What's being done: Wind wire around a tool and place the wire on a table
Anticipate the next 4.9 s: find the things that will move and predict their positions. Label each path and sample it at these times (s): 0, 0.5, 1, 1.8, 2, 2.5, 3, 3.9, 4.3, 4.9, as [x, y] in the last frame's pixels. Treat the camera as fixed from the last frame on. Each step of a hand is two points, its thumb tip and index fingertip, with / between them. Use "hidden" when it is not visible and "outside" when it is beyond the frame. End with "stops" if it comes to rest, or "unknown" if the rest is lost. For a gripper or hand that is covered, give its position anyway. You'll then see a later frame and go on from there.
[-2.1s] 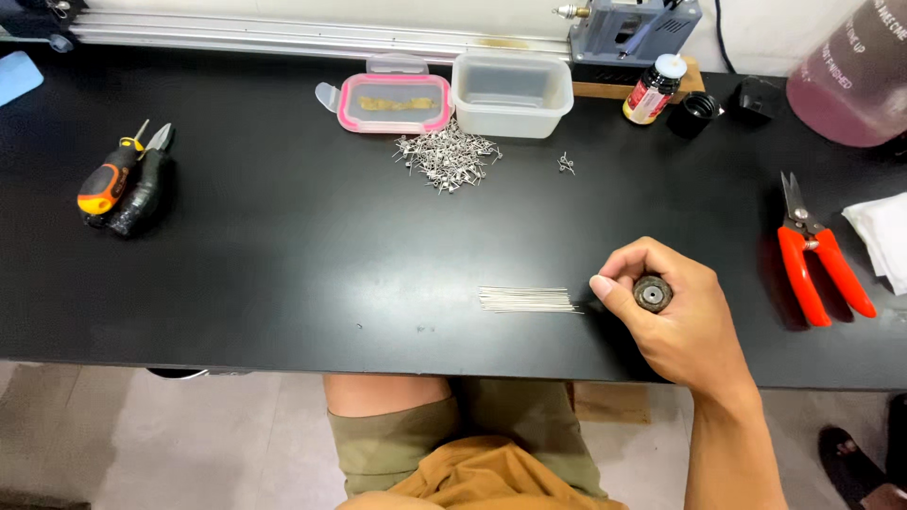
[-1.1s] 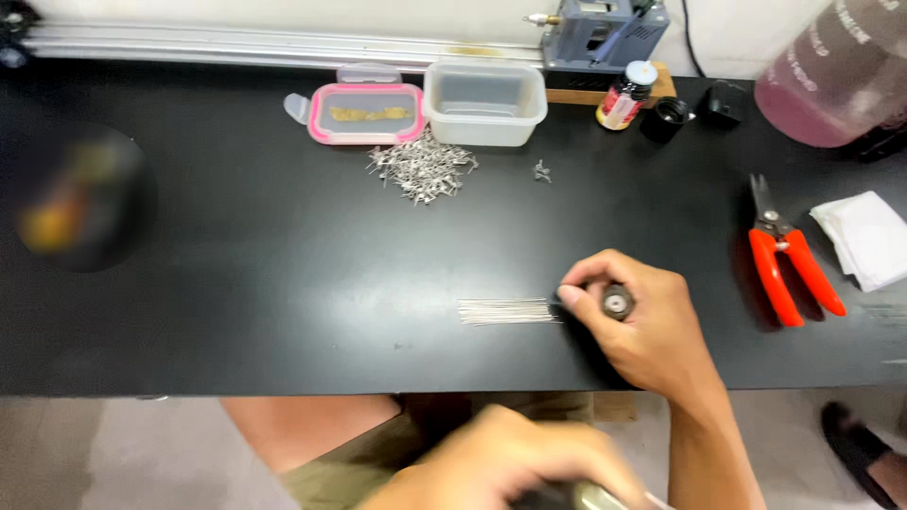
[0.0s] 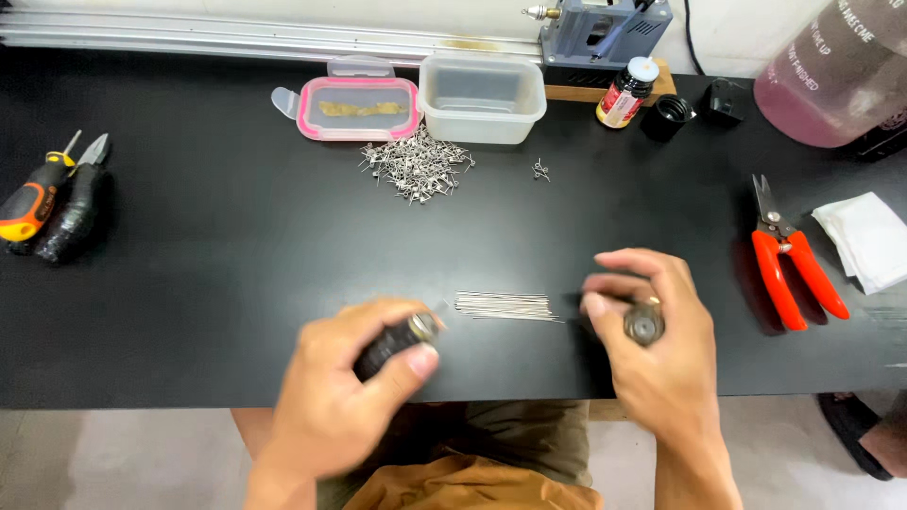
dark cylindrical winding cap with center hole: [643, 324] [584, 373] [604, 352] [591, 315] [615, 305] [628, 341] [622, 344] [578, 348] [549, 342] [553, 346]
black-handled tool with metal pin: [395, 344] [521, 395] [507, 375] [386, 310] [395, 320] [454, 392] [453, 394] [456, 347] [459, 349] [465, 354]
thin silver wire: hidden hidden hidden hidden hidden [523, 394] [516, 397] [511, 301] [507, 306] [504, 313]
left hand: [430, 355]/[434, 335] [558, 409]/[557, 390] [547, 389]/[539, 374] [425, 318]/[426, 284] [433, 333]/[437, 303] [484, 429]/[535, 373] [482, 432]/[528, 379] [510, 388]/[513, 320] [507, 373]/[516, 321] [505, 373]/[514, 321]
right hand: [598, 297]/[600, 267] [537, 365]/[582, 252] [565, 332]/[584, 244] [538, 308]/[539, 316] [550, 298]/[553, 308] [547, 354]/[552, 362] [543, 351]/[549, 360] [568, 373]/[596, 316] [560, 373]/[563, 361] [554, 377]/[583, 337]

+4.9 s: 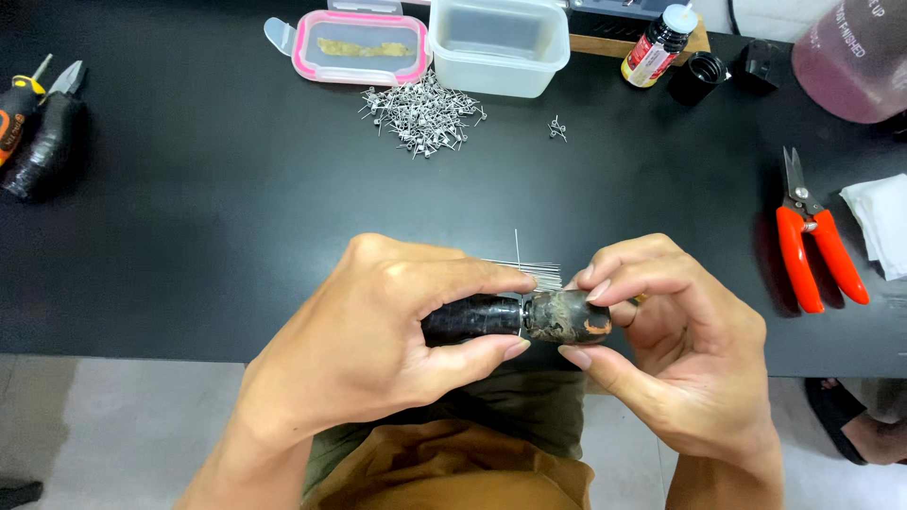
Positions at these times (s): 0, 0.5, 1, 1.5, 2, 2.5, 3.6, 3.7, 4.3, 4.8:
dark cylindrical winding cap with center hole: [570, 316] [585, 329] [579, 308] [563, 301] [563, 299] [564, 308] [621, 284] [620, 285] [625, 284] [666, 303]
black-handled tool with metal pin: [475, 319] [518, 339] [521, 325] [502, 316] [507, 312] [508, 317] [427, 270] [397, 213] [398, 262] [456, 347]
thin silver wire: [520, 276] [559, 384] [545, 362] [541, 332] [523, 307] [528, 312] [478, 264] [439, 196] hidden hidden
left hand: [517, 341]/[532, 286] [531, 357]/[566, 288] [530, 344]/[546, 295] [512, 344]/[554, 217] [503, 334]/[534, 290] [502, 345]/[541, 211] [459, 294]/[466, 263] [411, 240]/[425, 179] [440, 285]/[459, 224] [488, 385]/[548, 318]
right hand: [568, 350]/[605, 308] [633, 277]/[617, 370] [571, 343]/[564, 245] [572, 325]/[554, 284] [614, 246]/[577, 339] [585, 264]/[621, 347] [569, 267]/[570, 262] [548, 292]/[565, 262] [560, 273]/[561, 287] [573, 312]/[580, 319]

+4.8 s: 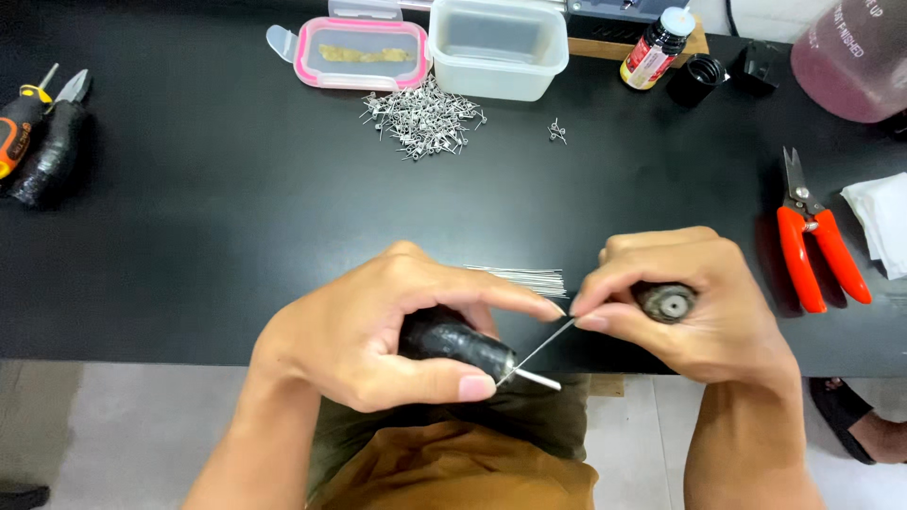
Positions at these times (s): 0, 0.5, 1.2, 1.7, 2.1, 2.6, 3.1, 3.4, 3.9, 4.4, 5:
dark cylindrical winding cap with center hole: [666, 302] [649, 299] [591, 319] [564, 311] [568, 311] [579, 316] [572, 304] [565, 294] [558, 292] [555, 303] [633, 269]
black-handled tool with metal pin: [458, 347] [465, 353] [466, 308] [471, 311] [473, 313] [515, 330] [513, 319] [507, 315] [500, 310] [499, 315] [471, 315]
thin silver wire: [537, 350] [533, 350] [525, 268] [525, 266] [516, 271] [553, 377] [541, 355] [531, 340] [530, 320] [521, 311] [516, 308]
left hand: [489, 384]/[549, 317] [496, 399]/[545, 337] [520, 352]/[530, 284] [519, 337]/[532, 282] [517, 339]/[525, 285] [527, 347]/[554, 297] [517, 336]/[547, 287] [519, 334]/[518, 301] [505, 337]/[530, 229] [503, 343]/[536, 201] [506, 341]/[518, 241]
right hand: [573, 311]/[581, 318] [561, 308]/[569, 314] [588, 344]/[613, 285] [566, 343]/[585, 318] [561, 344]/[598, 298] [625, 273]/[585, 346] [569, 344]/[567, 286] [566, 323]/[555, 233] [557, 324]/[547, 274] [576, 258]/[588, 333] [582, 260]/[592, 241]

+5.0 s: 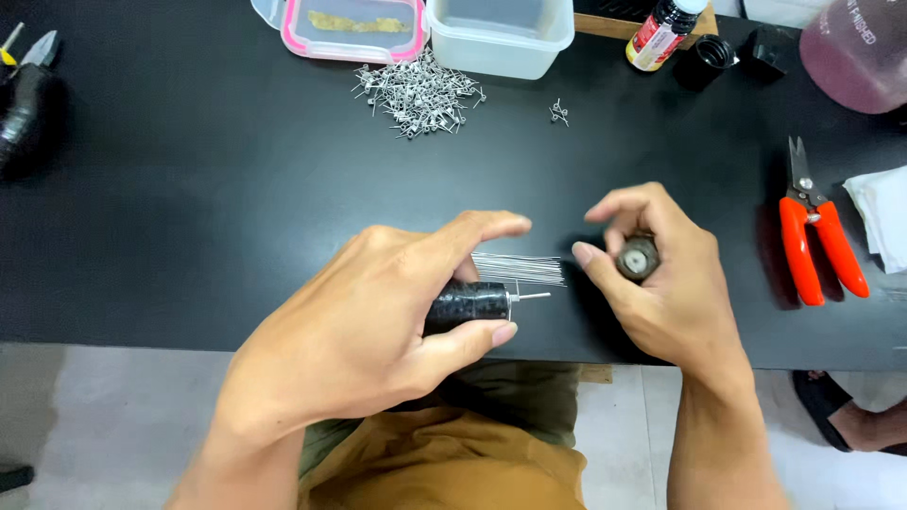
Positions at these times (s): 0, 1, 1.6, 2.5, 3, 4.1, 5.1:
dark cylindrical winding cap with center hole: [636, 258] [616, 279] [629, 269] [654, 284] [651, 287] [560, 294] [579, 293]
black-handled tool with metal pin: [468, 303] [354, 200] [397, 254] [458, 342] [457, 343] [469, 293] [520, 308]
thin silver wire: hidden hidden hidden [534, 336] [532, 338] [525, 250] [537, 305]
left hand: [505, 331]/[520, 225] [382, 220]/[374, 80] [440, 286]/[468, 219] [492, 392]/[547, 322] [493, 396]/[538, 343] [517, 324]/[533, 268] [519, 330]/[564, 271]
right hand: [584, 247]/[595, 227] [542, 294]/[559, 246] [562, 257]/[561, 266] [562, 298]/[570, 302] [560, 298]/[571, 305] [564, 330]/[580, 306] [641, 233]/[605, 343]

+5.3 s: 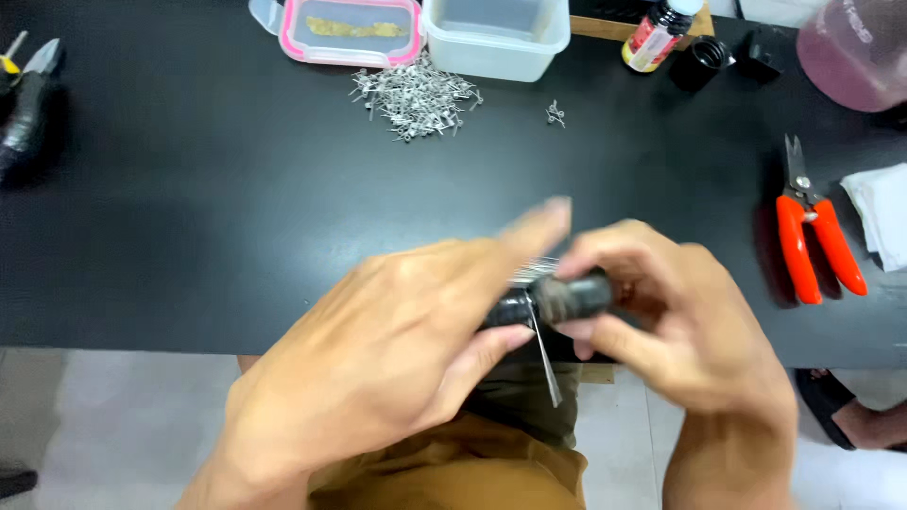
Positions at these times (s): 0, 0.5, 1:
dark cylindrical winding cap with center hole: [572, 296] [559, 280] [547, 280]
black-handled tool with metal pin: [507, 310] [499, 294] [487, 298]
thin silver wire: [543, 348] [516, 289] [511, 301]
left hand: [515, 337]/[550, 215] [495, 322]/[526, 275] [496, 325]/[490, 298]
right hand: [565, 326]/[569, 279] [601, 222]/[590, 324] [592, 285]/[528, 214]

